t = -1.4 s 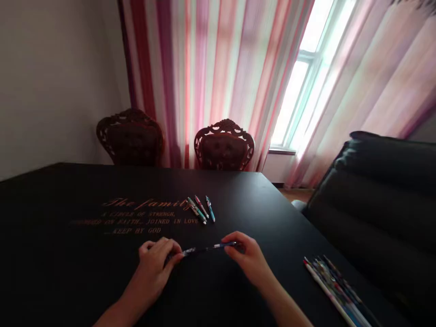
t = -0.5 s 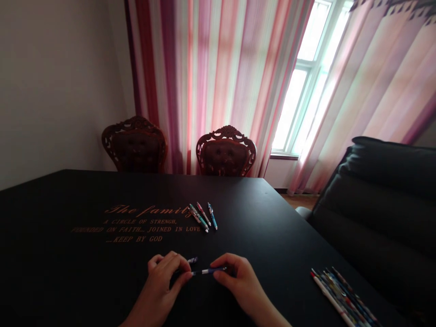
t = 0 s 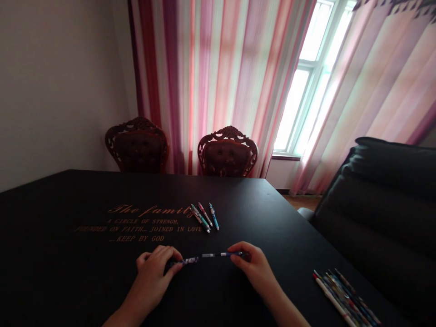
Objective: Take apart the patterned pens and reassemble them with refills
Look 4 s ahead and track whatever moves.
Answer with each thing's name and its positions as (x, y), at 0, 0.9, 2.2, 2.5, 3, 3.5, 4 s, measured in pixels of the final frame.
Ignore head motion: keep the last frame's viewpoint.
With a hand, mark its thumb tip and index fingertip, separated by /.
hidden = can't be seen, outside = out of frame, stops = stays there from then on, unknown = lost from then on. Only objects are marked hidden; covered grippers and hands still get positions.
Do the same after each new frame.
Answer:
purple patterned pen: (206, 256) (204, 269) (201, 265) (201, 265) (201, 254) (206, 259) (297, 233)
left hand: (179, 264)/(182, 263) (193, 273)/(192, 274) (193, 268)/(191, 269) (193, 268)/(190, 268) (182, 251)/(186, 247) (185, 253)/(188, 251) (180, 242)/(189, 250)
right hand: (232, 257)/(228, 253) (221, 264)/(220, 269) (222, 263)/(221, 264) (221, 265)/(220, 264) (225, 255)/(225, 267) (225, 260)/(225, 263) (326, 258)/(319, 256)

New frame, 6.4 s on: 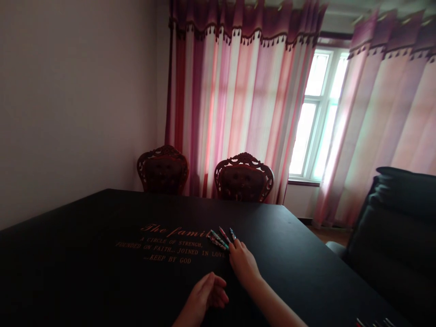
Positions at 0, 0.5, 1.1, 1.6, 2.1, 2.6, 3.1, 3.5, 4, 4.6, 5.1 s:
brown patterned pen barrel: (219, 243) (226, 289) (229, 291) (231, 295) (232, 297) (217, 282) (218, 289) (219, 284) (217, 282) (217, 278) (218, 277)
black pen grip section: hidden (251, 289) (253, 292) (257, 297) (260, 298) (274, 282) (269, 290) (264, 290) (269, 290) (266, 283) (263, 288)
black ink refill: hidden hidden hidden hidden hidden (253, 280) (247, 302) (239, 301) (237, 303) (233, 281) (234, 283)
left hand: (214, 271)/(224, 285) (224, 300)/(223, 291) (221, 286)/(218, 305) (224, 288)/(221, 308) (224, 288)/(222, 307) (214, 280)/(213, 287) (213, 291)/(217, 288) (219, 305)/(223, 305) (216, 303)/(221, 302) (213, 279)/(212, 282) (216, 279)/(213, 284)
right hand: (236, 253)/(228, 250) (248, 279)/(253, 301) (254, 291)/(257, 304) (257, 297)/(255, 295) (256, 297)/(252, 294) (271, 281)/(268, 282) (267, 293)/(262, 290) (266, 292)/(260, 290) (270, 292)/(267, 291) (269, 285)/(266, 281) (265, 292)/(262, 287)

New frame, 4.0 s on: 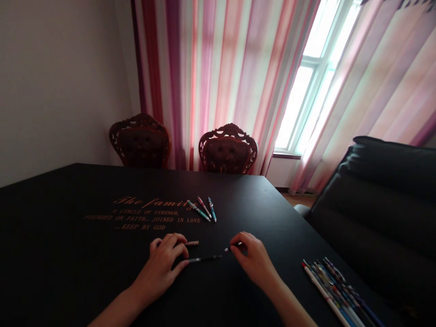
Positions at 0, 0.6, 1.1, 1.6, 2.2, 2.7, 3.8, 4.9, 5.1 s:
brown patterned pen barrel: (189, 243) (189, 240) (189, 240) (189, 240) (186, 244) (190, 241) (198, 253) stops
black pen grip section: (233, 247) (231, 242) (227, 246) (218, 256) (225, 246) (230, 243) (225, 251) (219, 252) (220, 253)
black ink refill: (203, 259) (200, 243) (200, 244) (199, 256) (206, 245) (211, 241) hidden hidden hidden
left hand: (184, 261)/(187, 259) (180, 243)/(179, 245) (182, 242)/(180, 246) (192, 254)/(189, 257) (176, 246)/(181, 244) (180, 242)/(183, 243) (189, 246)/(188, 257) (190, 248)/(191, 251) (190, 248)/(191, 250)
right hand: (234, 249)/(231, 248) (232, 244)/(231, 240) (228, 249)/(227, 245) (219, 257)/(219, 254) (226, 248)/(226, 245) (230, 246)/(229, 241) (226, 254)/(225, 249) (221, 248)/(222, 259) (224, 246)/(225, 262)

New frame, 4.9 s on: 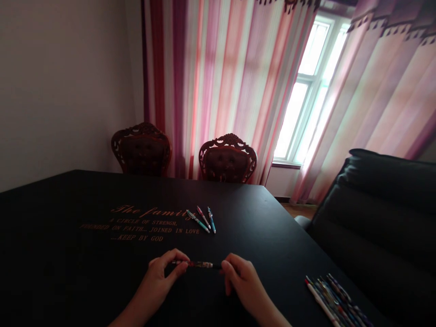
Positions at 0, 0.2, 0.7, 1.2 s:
left hand: (189, 261)/(189, 265) (189, 262)/(190, 264) (189, 261)/(189, 265) (183, 254)/(190, 257)

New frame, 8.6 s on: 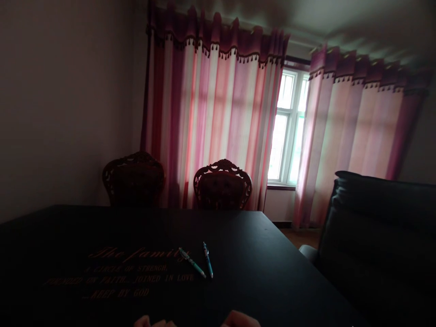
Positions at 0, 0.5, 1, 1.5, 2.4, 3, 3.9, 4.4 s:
white pen barrel section: hidden hidden outside (223, 322) outside outside outside outside

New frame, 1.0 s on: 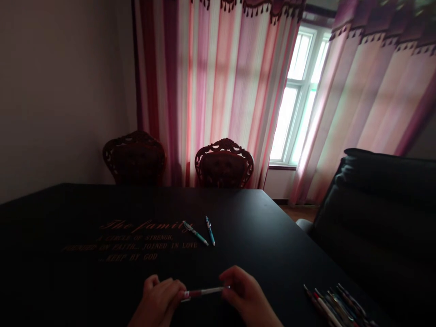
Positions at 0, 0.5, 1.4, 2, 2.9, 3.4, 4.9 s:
white pen barrel section: (215, 290) (223, 280) (217, 292) (226, 291) (223, 291) (219, 291) (217, 313)
left hand: (187, 295)/(188, 302) (184, 288)/(181, 302) (183, 307)/(188, 310) (180, 299)/(182, 298) (184, 309)/(193, 299) (161, 277)/(164, 269) (184, 313)/(191, 316)
right hand: (221, 284)/(221, 285) (228, 282)/(227, 280) (224, 287)/(221, 288) (232, 293)/(226, 291) (228, 295)/(221, 290) (229, 304)/(219, 294) (233, 312)/(226, 309)

